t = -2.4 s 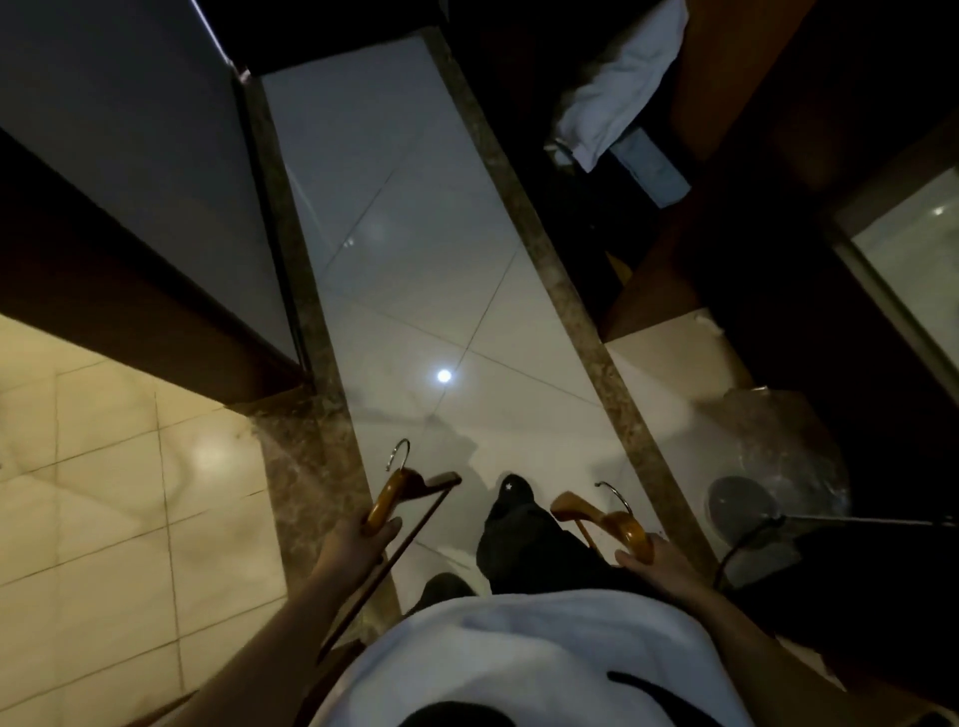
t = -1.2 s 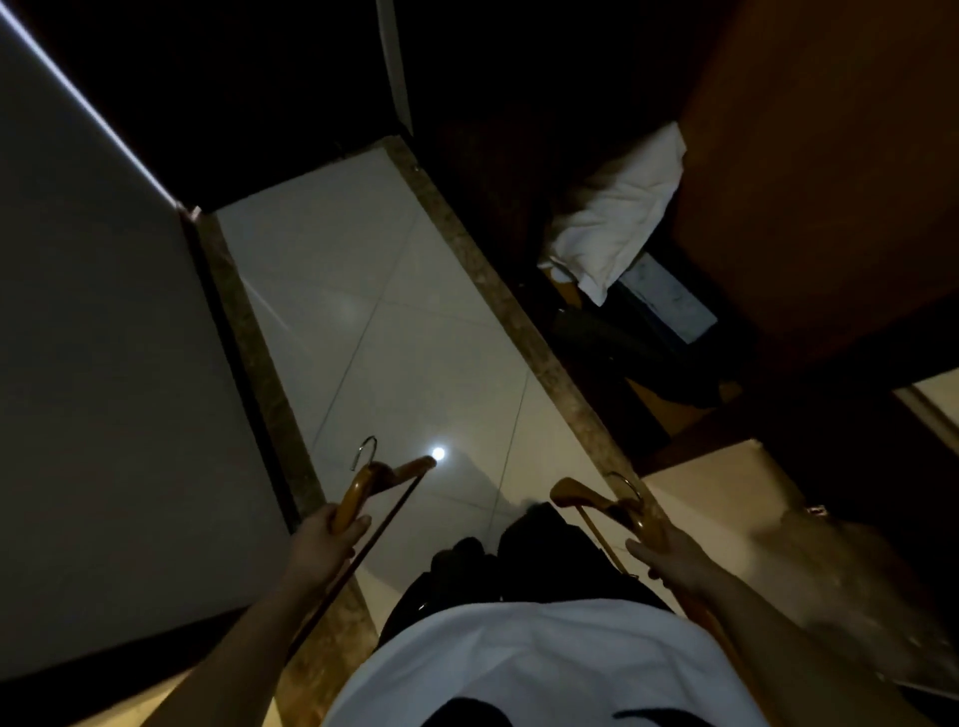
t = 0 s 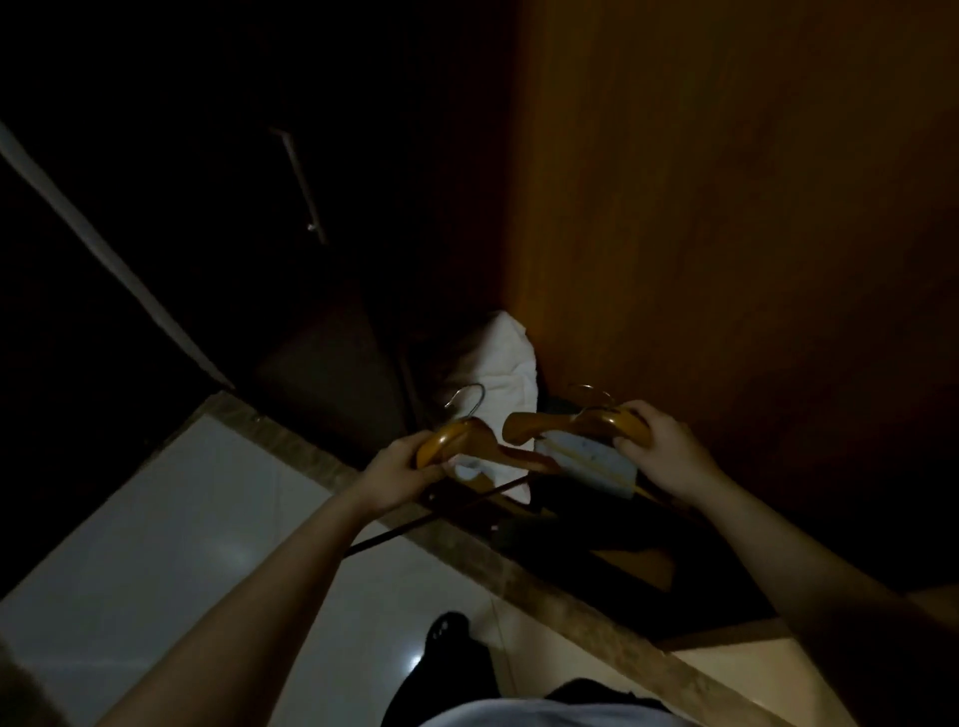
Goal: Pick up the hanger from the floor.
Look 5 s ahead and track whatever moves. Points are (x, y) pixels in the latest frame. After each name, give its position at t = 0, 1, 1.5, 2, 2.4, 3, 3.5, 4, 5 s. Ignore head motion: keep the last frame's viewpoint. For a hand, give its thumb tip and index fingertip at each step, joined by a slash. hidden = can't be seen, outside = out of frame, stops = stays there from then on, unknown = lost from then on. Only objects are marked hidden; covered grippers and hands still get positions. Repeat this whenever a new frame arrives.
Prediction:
wooden hanger: (466, 438) outside outside outside outside outside outside outside outside
wooden hanger: (604, 424) outside outside outside outside outside outside hidden hidden
left hand: (448, 465)/(451, 462) outside outside outside outside outside outside outside outside
right hand: (614, 437)/(611, 409) outside outside outside outside outside outside outside outside

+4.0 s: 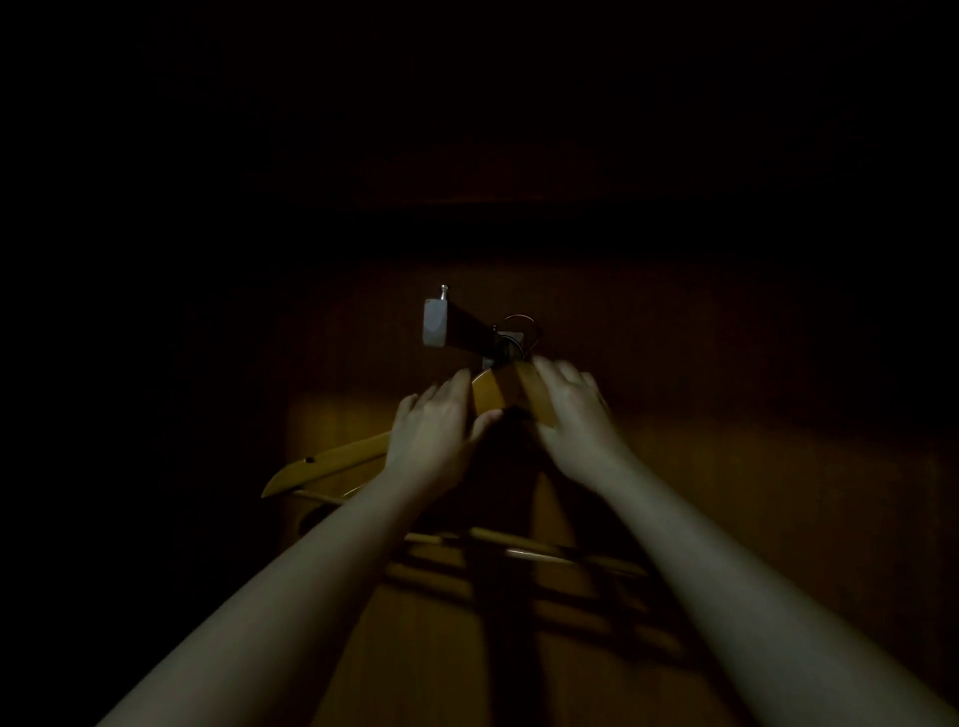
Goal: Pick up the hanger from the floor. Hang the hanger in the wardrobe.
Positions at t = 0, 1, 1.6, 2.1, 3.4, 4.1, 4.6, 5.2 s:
wooden hanger: (512, 385) (498, 405) (498, 405) hidden hidden hidden hidden hidden
left hand: (496, 405)/(471, 367) (483, 519)/(452, 443) outside outside unknown
right hand: (537, 413)/(532, 346) (505, 499)/(511, 446) outside unknown

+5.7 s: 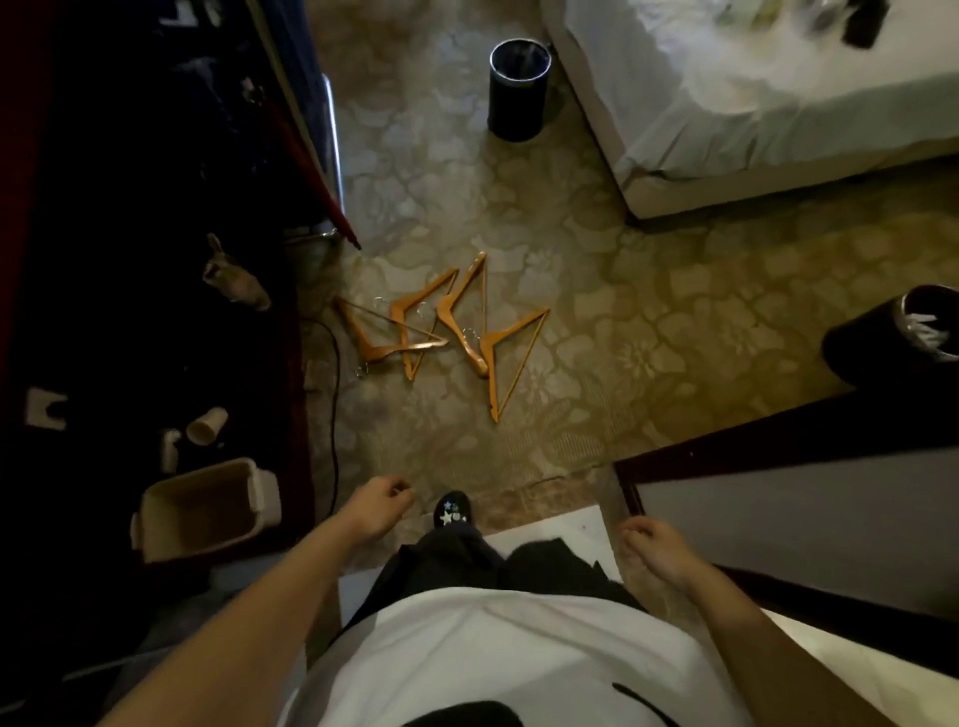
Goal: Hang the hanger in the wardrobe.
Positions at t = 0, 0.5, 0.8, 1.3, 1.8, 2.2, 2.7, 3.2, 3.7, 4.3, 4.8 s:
wide-shouldered wooden hanger: (445, 310) (445, 310) (445, 310) (445, 310) (445, 310) (443, 308) (444, 314) (458, 313) (436, 273) (341, 254) (332, 328)
wooden hanger: (489, 342) (489, 342) (489, 342) (489, 342) (489, 342) (489, 342) (491, 337) (511, 320) (504, 264) (438, 188) (412, 177)
left hand: (412, 490)/(411, 498) (399, 381)/(406, 387) (446, 287)/(454, 289) (458, 273)/(460, 278) (467, 323)/(464, 324) (455, 314)/(439, 315) (457, 316)/(445, 324) (468, 310)/(465, 314) (440, 273)/(440, 280) (347, 257)/(347, 264) (356, 313)/(359, 323)
right hand: (626, 532)/(616, 534) (591, 315)/(584, 322) (574, 216)/(567, 226) (530, 249)/(529, 252) (497, 316)/(495, 312) (487, 335)/(484, 328) (497, 336)/(496, 334) (514, 323)/(519, 326) (510, 274)/(515, 277) (456, 207)/(459, 211) (434, 189)/(433, 189)

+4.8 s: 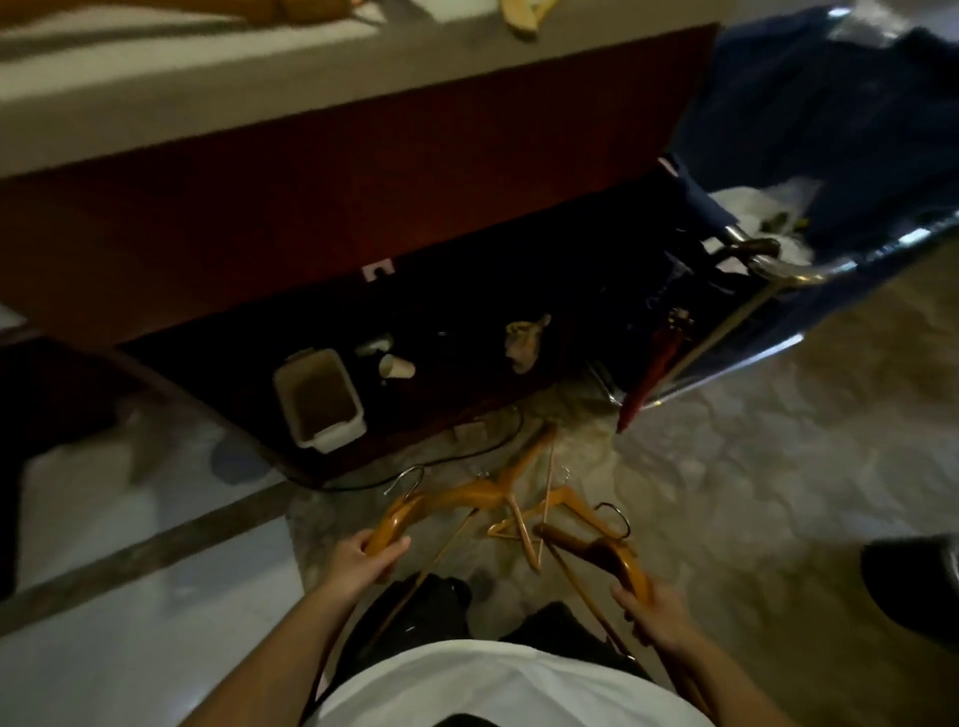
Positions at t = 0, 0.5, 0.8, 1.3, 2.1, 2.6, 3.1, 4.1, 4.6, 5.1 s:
wide-shouldered wooden hanger: (409, 508) outside outside outside outside outside outside outside outside outside
wooden hanger: (616, 556) (603, 581) (548, 639) outside (90, 663) outside outside outside outside outside
left hand: (410, 544)/(404, 548) outside outside outside outside outside outside outside outside outside
right hand: (617, 588)/(615, 587) (622, 609)/(624, 605) (574, 648)/(572, 639) outside/(398, 725) (137, 661)/(153, 638) outside/(6, 644) outside outside outside outside

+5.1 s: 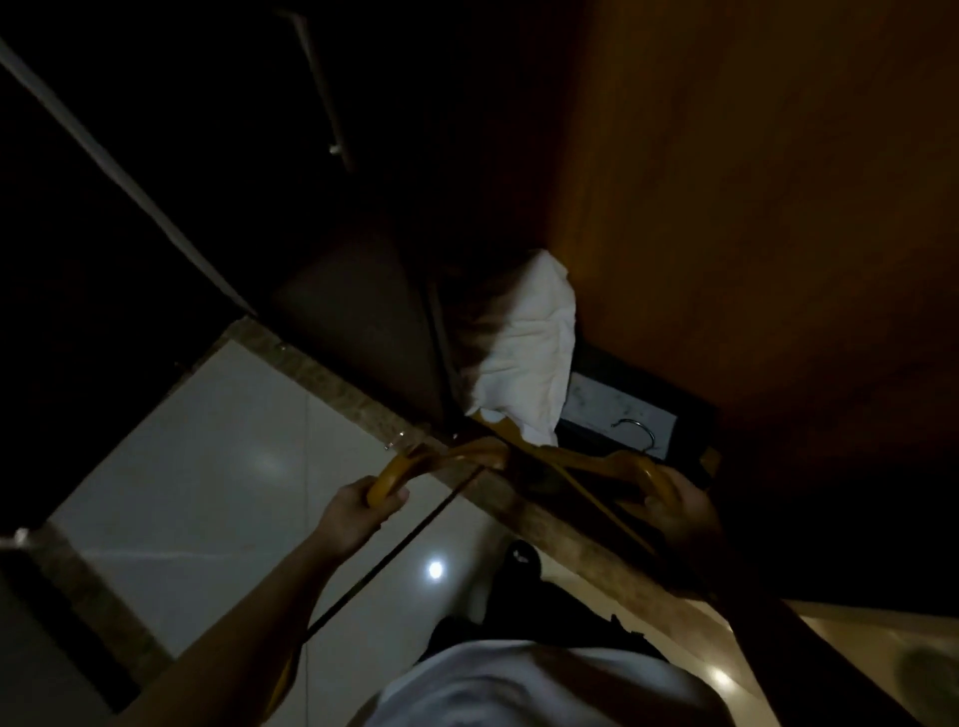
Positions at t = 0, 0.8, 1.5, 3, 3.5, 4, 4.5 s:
wide-shouldered wooden hanger: (409, 463) (702, 69) outside hidden hidden hidden hidden
wooden hanger: (635, 468) outside hidden hidden hidden hidden hidden
left hand: (406, 489)/(396, 503) (675, 69)/(684, 94) outside unknown
right hand: (650, 493)/(639, 466) (930, 84)/outside unknown

